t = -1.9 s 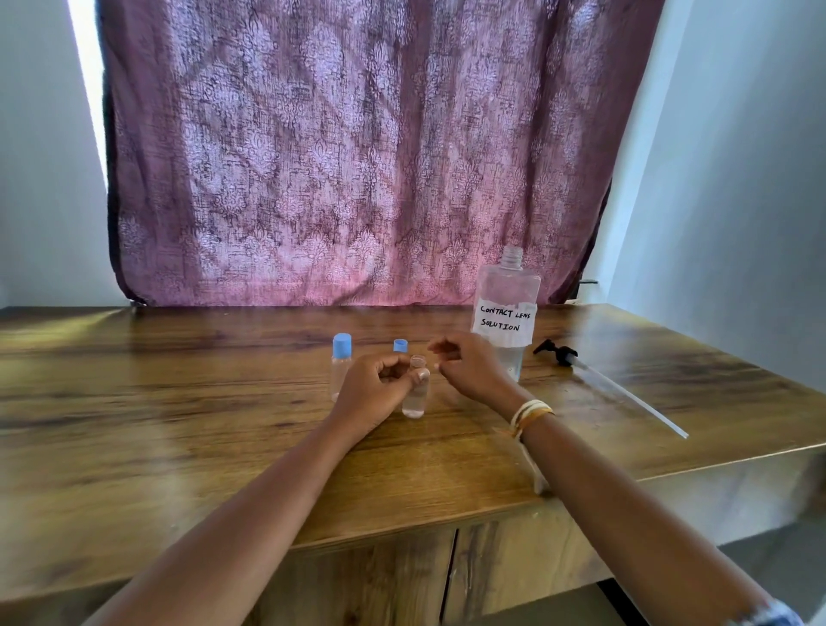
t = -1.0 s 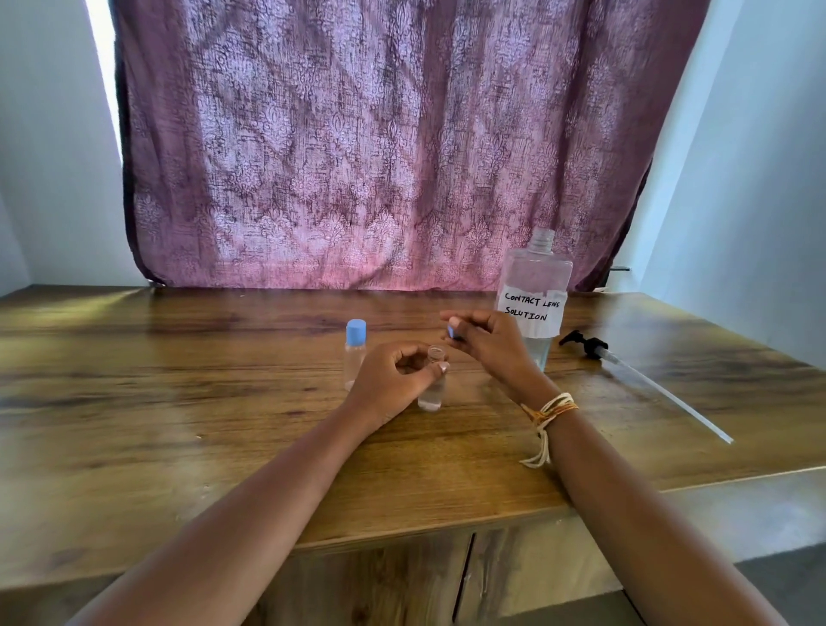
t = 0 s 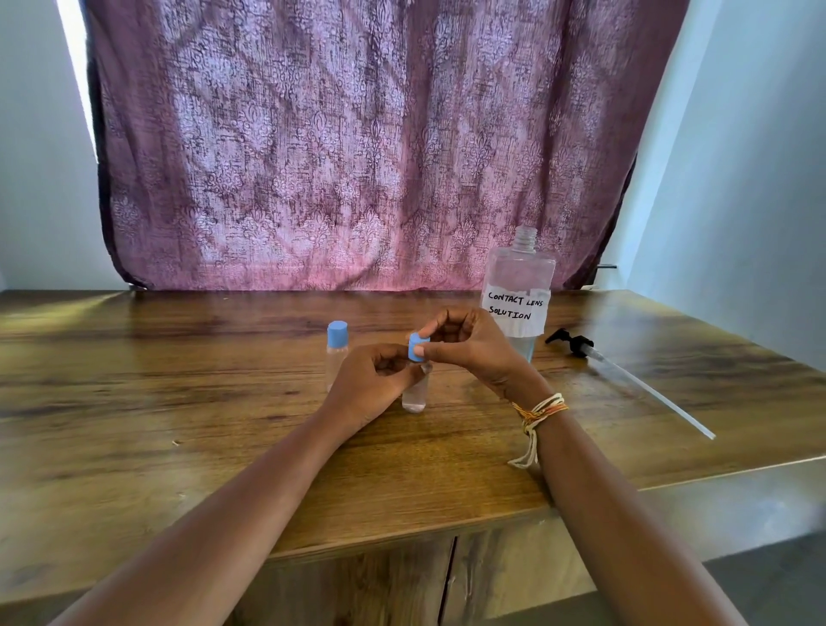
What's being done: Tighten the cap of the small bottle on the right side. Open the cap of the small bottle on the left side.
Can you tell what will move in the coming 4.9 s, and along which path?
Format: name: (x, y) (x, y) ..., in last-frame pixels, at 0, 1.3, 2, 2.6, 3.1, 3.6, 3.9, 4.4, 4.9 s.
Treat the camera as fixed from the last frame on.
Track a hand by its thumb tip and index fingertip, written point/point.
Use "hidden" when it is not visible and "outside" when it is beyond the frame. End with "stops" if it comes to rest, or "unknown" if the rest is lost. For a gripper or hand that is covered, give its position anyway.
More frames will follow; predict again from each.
small clear bottle: (416, 390) (417, 390) (416, 390) (414, 390) (414, 389) (412, 386) (411, 364) (419, 346) (421, 346)
small blue cap: (418, 347) (421, 350) (419, 351) (418, 349) (418, 350) (416, 347) (413, 336) (422, 319) (423, 318)
left hand: (428, 365)/(431, 359) (432, 372)/(427, 361) (433, 372)/(428, 361) (432, 372)/(427, 363) (428, 371)/(422, 371) (430, 372)/(420, 356) (424, 377)/(411, 336) (417, 381)/(417, 361) (390, 394)/(399, 394)
right hand: (413, 354)/(424, 340) (411, 355)/(416, 327) (420, 360)/(405, 322) (414, 362)/(408, 323) (418, 359)/(404, 331) (415, 399)/(399, 354) (415, 389)/(399, 358) (409, 369)/(418, 351) (427, 385)/(437, 371)

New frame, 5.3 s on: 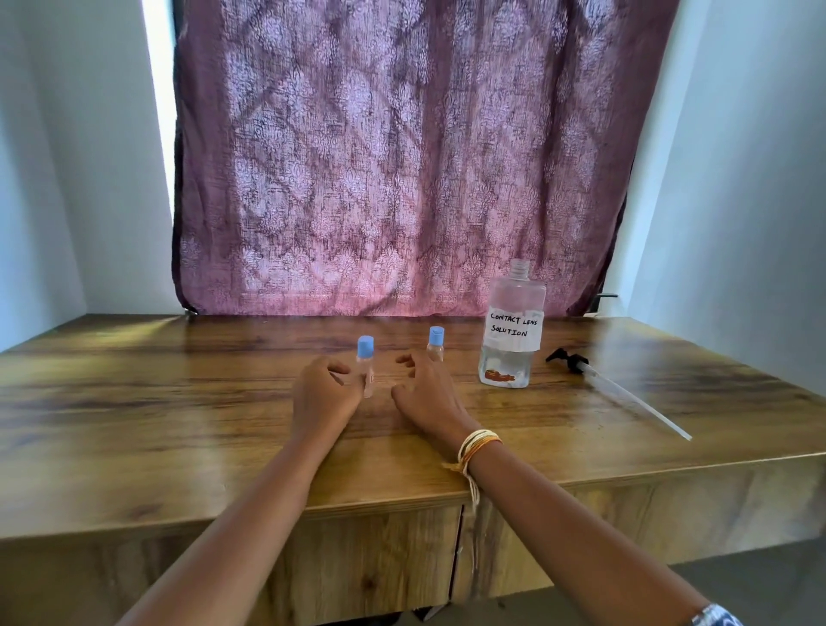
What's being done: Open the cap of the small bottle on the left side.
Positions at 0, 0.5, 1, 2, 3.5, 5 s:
left hand: (367, 375)/(349, 375) (384, 375)/(367, 359) (384, 385)/(379, 375) (385, 383)/(383, 369) stops
right hand: (398, 387)/(399, 359) (361, 357)/(369, 337) (360, 364)/(372, 345) (366, 364)/(369, 352) (372, 366)/(368, 333) (370, 366)/(372, 324)

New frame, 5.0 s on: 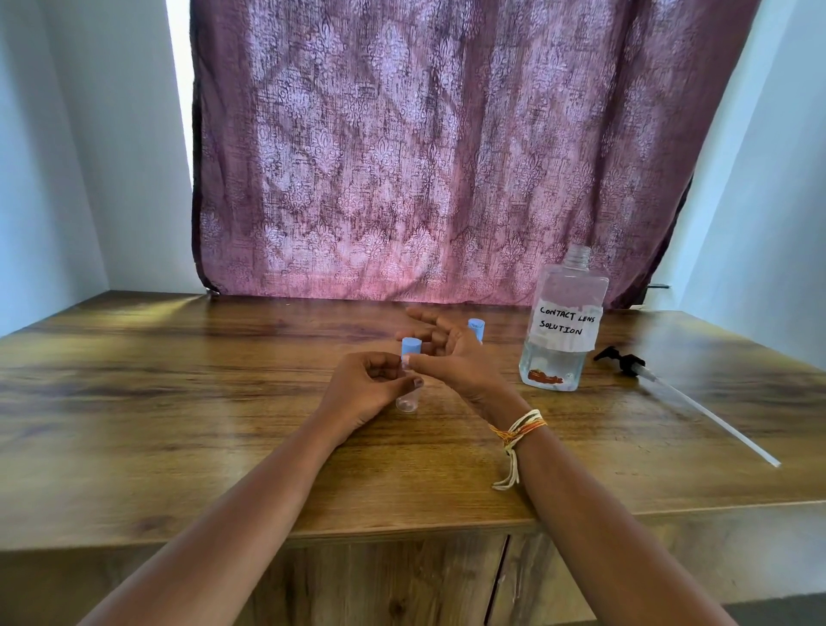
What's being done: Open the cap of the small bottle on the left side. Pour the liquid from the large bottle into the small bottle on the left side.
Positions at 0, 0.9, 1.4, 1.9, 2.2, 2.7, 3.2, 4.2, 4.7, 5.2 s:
small clear bottle: (408, 388) (407, 388) (407, 386) (401, 378) (400, 376) (414, 383) (440, 399) stops
small blue cap: (410, 350) (409, 349) (417, 333) (419, 357) (414, 360) stops
large labeled contact lens solution bottle: (564, 323) (564, 323) (564, 323) (564, 323) (564, 323) (564, 323) (564, 323) (562, 328) (553, 340) (533, 351)
left hand: (421, 382)/(414, 365) (422, 382)/(414, 370) (420, 383)/(414, 369) (412, 375)/(407, 364) (411, 374)/(406, 363) (424, 388)/(413, 368) (447, 406)/(438, 380) (450, 405)/(439, 384) (462, 397)/(446, 383) (457, 389)/(457, 375)
right hand: (403, 363)/(406, 315) (408, 362)/(409, 323) (418, 343)/(421, 322) (422, 363)/(413, 342) (413, 372)/(409, 342) (443, 393)/(439, 376) (535, 316)/(538, 316) (540, 288)/(599, 278) (517, 312)/(558, 281) (480, 363)/(505, 317)

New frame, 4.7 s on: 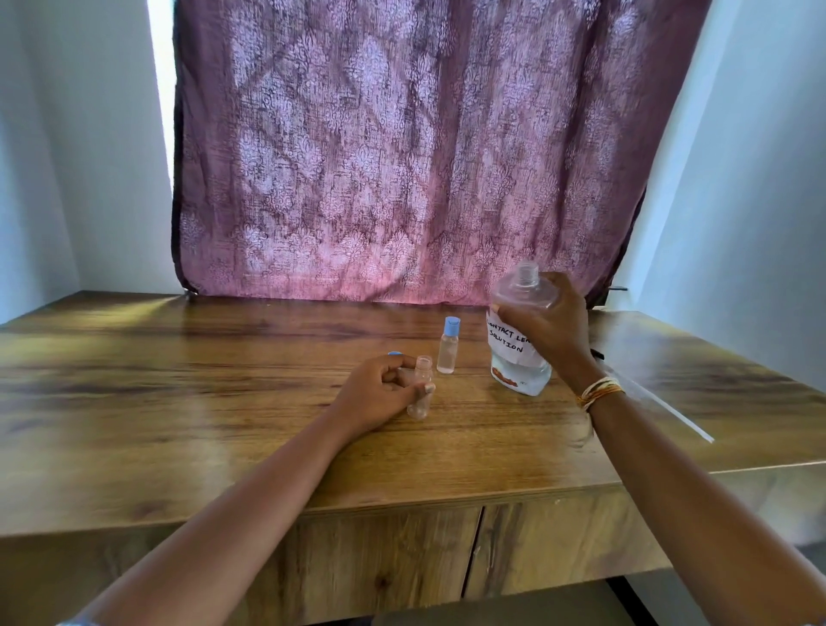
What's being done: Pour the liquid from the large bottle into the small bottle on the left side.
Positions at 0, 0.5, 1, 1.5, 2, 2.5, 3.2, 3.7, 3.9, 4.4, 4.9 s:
large labeled contact lens solution bottle: (521, 334) (504, 344) (502, 348) (503, 344) (504, 341) (505, 337) stops
left hand: (440, 386)/(426, 375) (436, 378)/(436, 366) (427, 373)/(433, 364) stops
right hand: (490, 309)/(526, 282) (457, 356)/(479, 313) (449, 363)/(463, 320) (451, 362)/(461, 321) (451, 358)/(461, 318) (453, 352)/(459, 316) (457, 350)/(461, 315) stops

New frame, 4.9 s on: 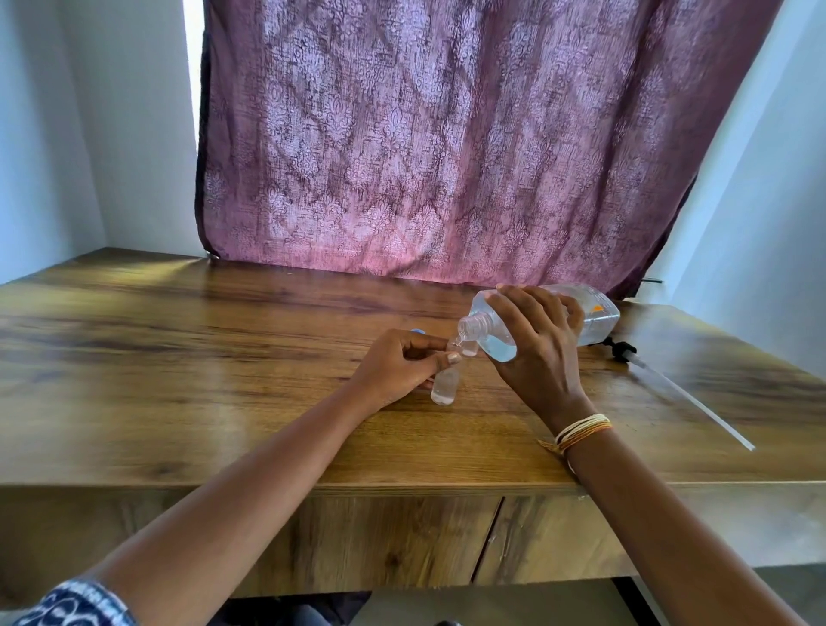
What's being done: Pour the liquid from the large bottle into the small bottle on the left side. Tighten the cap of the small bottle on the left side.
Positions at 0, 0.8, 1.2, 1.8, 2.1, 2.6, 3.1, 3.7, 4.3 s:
right hand: (489, 330)/(494, 294) (488, 331)/(491, 295) (486, 333)/(491, 295) (477, 326)/(503, 280) (504, 289)/(543, 251) (527, 284)/(536, 268) (524, 278)/(530, 264) (508, 312)/(526, 291) (422, 345)/(413, 321)

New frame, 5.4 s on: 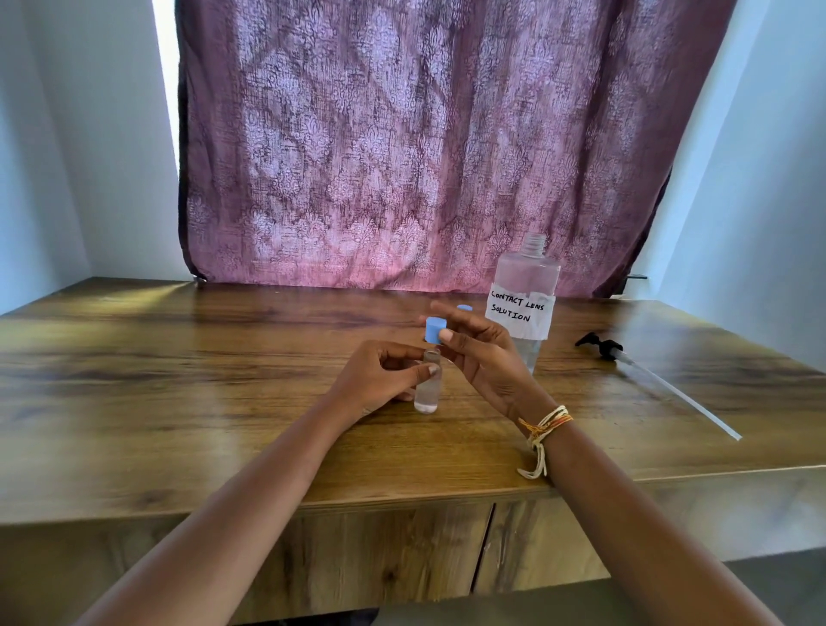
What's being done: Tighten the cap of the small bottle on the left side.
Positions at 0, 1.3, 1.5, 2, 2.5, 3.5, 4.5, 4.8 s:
small clear bottle: (429, 385) (429, 390) (428, 390) (428, 390) (428, 390) (428, 389) (426, 371) (426, 362)
small blue cap: (435, 330) (434, 351) (432, 351) (433, 353) (432, 352) (432, 350) (430, 338) (430, 333)
left hand: (436, 367)/(443, 356) (439, 374)/(443, 361) (439, 374)/(443, 360) (438, 375)/(443, 362) (436, 374)/(443, 361) (439, 379)/(437, 360) (437, 387)/(425, 371) (444, 382)/(415, 335)
right hand: (439, 336)/(431, 309) (435, 363)/(427, 321) (435, 363)/(428, 321) (434, 363)/(427, 323) (435, 359)/(425, 322) (432, 359)/(427, 336) (457, 395)/(454, 378) (461, 393)/(456, 380)

